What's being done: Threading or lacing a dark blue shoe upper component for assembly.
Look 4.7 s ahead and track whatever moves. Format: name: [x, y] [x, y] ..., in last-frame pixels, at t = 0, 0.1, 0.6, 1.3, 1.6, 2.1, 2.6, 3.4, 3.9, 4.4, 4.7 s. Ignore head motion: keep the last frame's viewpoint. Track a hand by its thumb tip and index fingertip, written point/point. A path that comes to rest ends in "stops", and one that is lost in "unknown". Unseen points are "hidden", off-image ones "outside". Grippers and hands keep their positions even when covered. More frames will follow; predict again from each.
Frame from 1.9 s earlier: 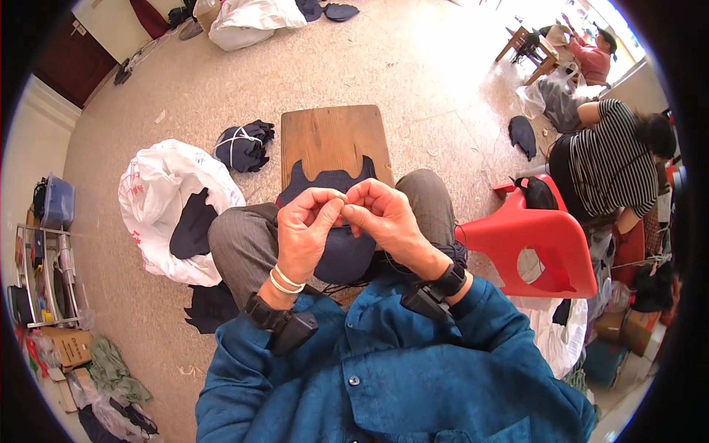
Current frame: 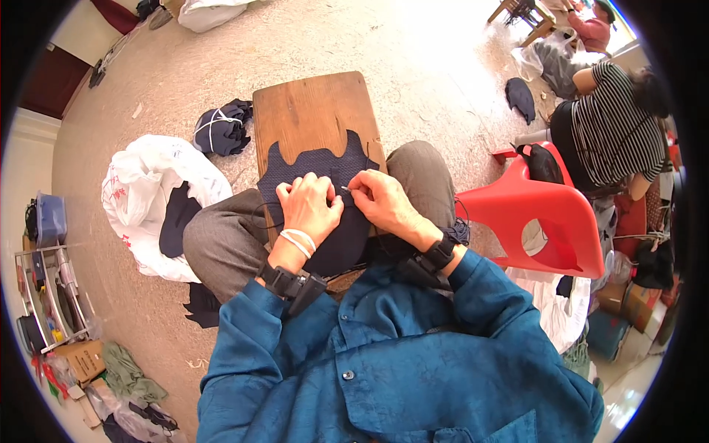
dark blue shoe upper: [338, 208] [342, 209] [337, 209] [335, 210] [334, 212] [333, 212] [332, 211] [335, 209] [319, 206] [315, 207] [319, 221]
black shoelace: [346, 192] [347, 193] [342, 201] [340, 202] [339, 203] [340, 202] [337, 199] [339, 199] [300, 200] [295, 204] [322, 201]
left hand: [336, 199]/[331, 199] [333, 197]/[330, 195] [334, 195]/[327, 195] [332, 202]/[329, 196] [332, 203]/[330, 197] [331, 204]/[331, 194] [331, 203]/[331, 195] [328, 200]/[327, 195] [247, 192]/[242, 189] [262, 210]/[256, 208] [312, 202]/[306, 192]
right hand: [356, 190]/[356, 189] [358, 192]/[357, 190] [353, 198]/[355, 199] [354, 197]/[354, 199] [350, 198]/[352, 198] [352, 203]/[353, 199] [352, 199]/[348, 190] [359, 186]/[350, 182] [361, 184]/[348, 180] [355, 192]/[346, 180] [319, 205]/[309, 185]

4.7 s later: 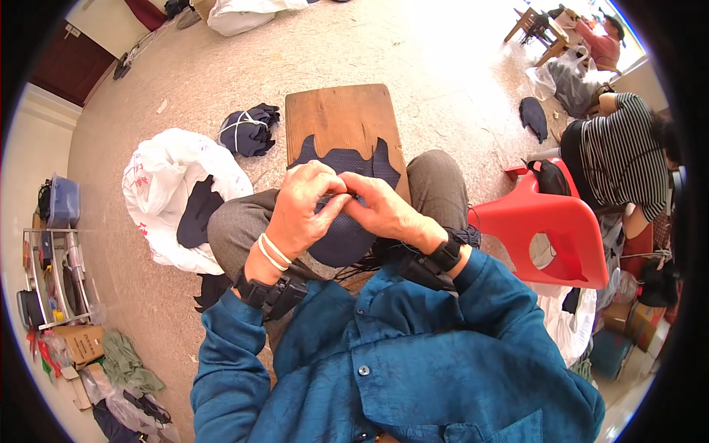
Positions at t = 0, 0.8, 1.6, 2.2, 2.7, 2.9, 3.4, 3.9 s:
dark blue shoe upper: [343, 216] [342, 209] [336, 211] [340, 213] [346, 214] [347, 213] [349, 211] [357, 208]
black shoelace: [348, 197] [338, 197] [327, 198] [338, 199] [345, 197] [344, 197] [349, 199] [381, 199]
left hand: [339, 197]/[335, 187] [324, 203]/[320, 202] [321, 199]/[321, 195] [330, 198]/[327, 199] [339, 199]/[338, 201] [337, 200]/[334, 201] stops
right hand: [345, 201]/[337, 182] [347, 195]/[344, 189] [339, 200]/[334, 193] [350, 199]/[343, 190] [354, 199]/[350, 192] [352, 199]/[348, 192] [368, 197]/[360, 186] [456, 189]/[450, 172]

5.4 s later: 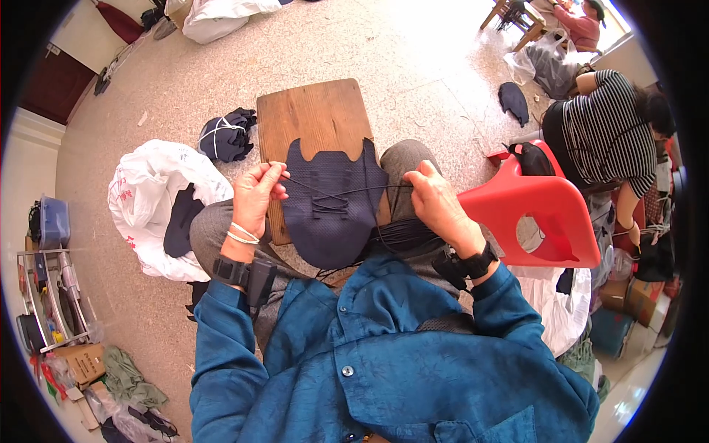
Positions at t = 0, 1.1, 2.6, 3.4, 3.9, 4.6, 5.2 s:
dark blue shoe upper: [331, 207] [326, 205] [329, 204] [338, 204] [342, 206] stops
black shoelace: [332, 197] [327, 194] [328, 195] [344, 186] [348, 198] [349, 193] [350, 191]
left hand: [278, 166]/[283, 166] [294, 194]/[293, 191] [310, 196]/[308, 189] [341, 178]/[337, 172] [339, 190]/[337, 187] [345, 199]/[343, 185] [342, 192]/[338, 186]
right hand: [418, 187]/[411, 180] [373, 181]/[373, 179] [345, 177]/[346, 175] [348, 192]/[348, 169] [366, 185]/[367, 185] [361, 189]/[362, 188] [363, 192]/[364, 184]

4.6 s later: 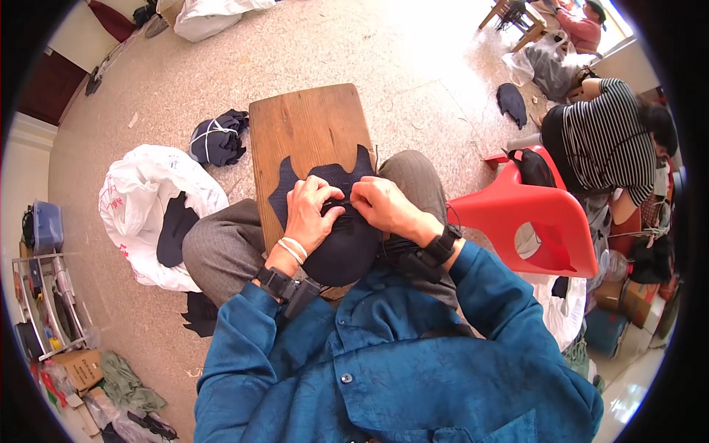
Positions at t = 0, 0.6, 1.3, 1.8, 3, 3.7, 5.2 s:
dark blue shoe upper: [342, 221] [342, 221] [344, 224] [325, 220] stops
black shoelace: [346, 206] [346, 204] [347, 206] [323, 213] [325, 213] [321, 213] [335, 208]
left hand: [341, 212]/[339, 198] [338, 205]/[334, 199] [333, 200]/[335, 197] [265, 202]/[263, 199] [299, 210]/[294, 208] [308, 206]/[304, 209] [321, 196]/[319, 193]
right hand: [358, 202]/[359, 201] [360, 206]/[361, 197] [358, 197]/[358, 195] [359, 199]/[359, 198] [345, 202]/[341, 198] [332, 199]/[327, 195] [371, 189]/[360, 186]

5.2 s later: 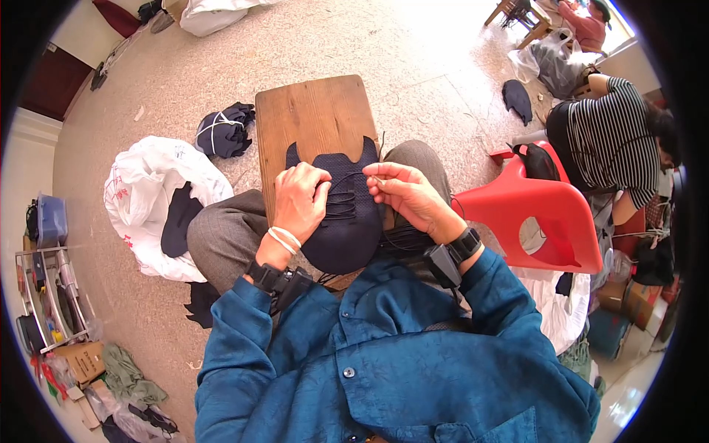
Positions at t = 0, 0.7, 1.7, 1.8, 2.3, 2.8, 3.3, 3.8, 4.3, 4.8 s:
left hand: [327, 184]/[326, 181] [335, 188]/[336, 185] [344, 191]/[343, 179] [344, 189]/[342, 178] [329, 185]/[326, 181] [289, 189]/[295, 183] [315, 180]/[318, 182] [316, 200]/[314, 200] stops
right hand: [377, 177]/[366, 174] [369, 185]/[371, 183] [367, 180]/[364, 177] [357, 179]/[351, 176] [365, 185]/[362, 177] [365, 179]/[362, 176] [365, 184]/[369, 181] [358, 203]/[355, 198] [362, 185]/[365, 181] [366, 185]/[369, 180]

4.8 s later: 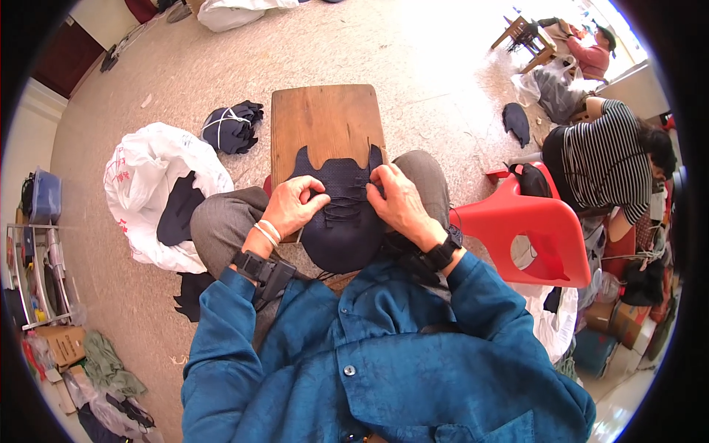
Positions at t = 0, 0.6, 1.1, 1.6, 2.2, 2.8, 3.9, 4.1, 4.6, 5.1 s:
dark blue shoe upper: [341, 212] [329, 214] [335, 215] [339, 215] [339, 217] [339, 215] [328, 220] [327, 219] [337, 219] [339, 219]
black shoelace: [345, 205] [326, 206] [334, 214] [340, 212] [341, 214] [341, 214] [327, 217] [324, 216] [338, 221] [339, 218]
left hand: [323, 199]/[318, 195] [318, 199]/[317, 195] [318, 199]/[314, 197] [314, 198]/[311, 197] [330, 216]/[321, 208] [331, 214]/[323, 202] [326, 203]/[320, 199] [326, 208]/[322, 203] [326, 212]/[320, 201] [321, 207]/[318, 204]
right hand: [372, 189]/[374, 184] [331, 204]/[332, 201] [346, 240]/[348, 234] [371, 216]/[369, 213] [358, 224]/[358, 219] [364, 226]/[363, 219] [332, 233]/[333, 225] [328, 228]/[329, 222] [357, 241]/[358, 237] [365, 235]/[363, 230]

